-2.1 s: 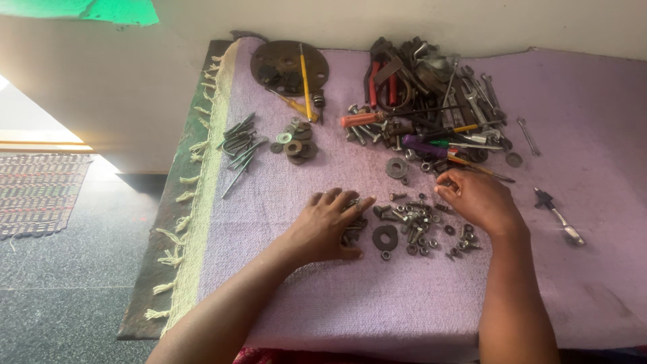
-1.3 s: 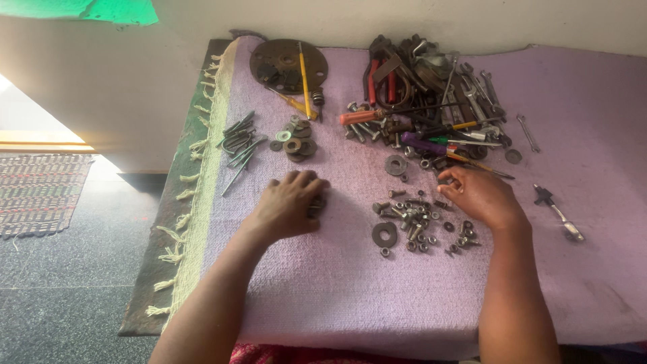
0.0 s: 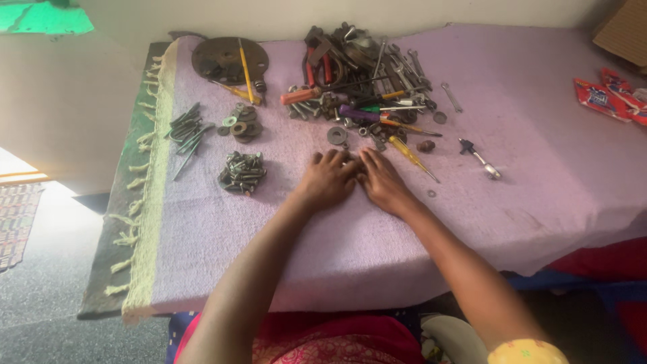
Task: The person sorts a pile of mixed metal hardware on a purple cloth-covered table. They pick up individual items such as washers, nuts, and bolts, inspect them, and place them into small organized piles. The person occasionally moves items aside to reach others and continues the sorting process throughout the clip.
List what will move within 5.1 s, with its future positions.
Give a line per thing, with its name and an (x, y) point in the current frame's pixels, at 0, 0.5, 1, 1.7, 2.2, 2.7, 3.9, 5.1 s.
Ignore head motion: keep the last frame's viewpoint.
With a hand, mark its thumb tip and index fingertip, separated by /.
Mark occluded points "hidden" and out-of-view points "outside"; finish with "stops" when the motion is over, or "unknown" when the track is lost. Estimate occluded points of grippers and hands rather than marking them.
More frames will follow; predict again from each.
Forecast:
pile of mixed nuts and bolts: (355, 176) (352, 173) (349, 191) (352, 193) (353, 187) (340, 173) stops
left hand: (357, 177)/(359, 159) (347, 169)/(347, 157) (342, 174)/(343, 170) (345, 161)/(347, 154) (341, 187)/(345, 181) (319, 123)/(319, 122) (318, 138)/(328, 118) (304, 135)/(314, 132)
right hand: (358, 174)/(364, 149) (354, 173)/(355, 151) (378, 166)/(372, 160) (372, 176)/(371, 173) (347, 168)/(337, 157) (334, 137)/(333, 130) (332, 144)/(331, 130) (339, 139)/(334, 130)

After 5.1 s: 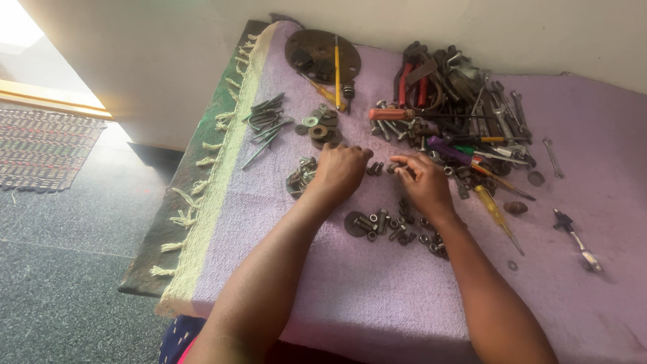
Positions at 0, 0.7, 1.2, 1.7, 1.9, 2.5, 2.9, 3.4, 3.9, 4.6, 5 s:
short steel bolt: hidden (386, 220) (396, 199) (390, 172) (387, 174) stops
small steel bolt: hidden hidden (391, 227) (391, 227) (391, 227) (391, 227) (389, 221) (398, 183) (397, 179) (394, 174) (392, 173)
left hand: (357, 158)/(368, 156) (358, 166)/(366, 164) (358, 168)/(367, 166) (360, 168)/(367, 167) (361, 168)/(367, 167) (360, 168)/(365, 168) stops
right hand: (395, 171)/(391, 160) (390, 230)/(375, 210) (398, 205)/(396, 198) (391, 177)/(394, 168) (389, 178)/(391, 170) (390, 201)/(390, 195) (397, 221)/(387, 213) (409, 181)/(404, 175) (400, 182)/(403, 179) (397, 176)/(397, 169) (398, 177)/(397, 170)

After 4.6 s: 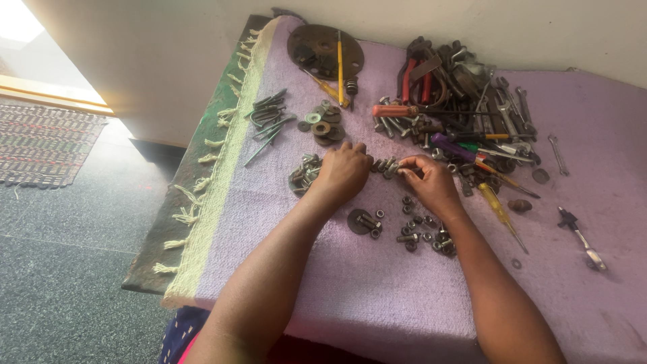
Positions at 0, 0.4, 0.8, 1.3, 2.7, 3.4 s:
long steel hex bolt: (365, 220) (365, 220) (365, 220) (372, 221) (380, 169) (381, 174)
right hand: (401, 173)/(401, 165) (402, 173)/(402, 166) (385, 219)/(375, 213) (373, 226)/(372, 217) (380, 176)/(380, 166) (376, 242)/(372, 224)

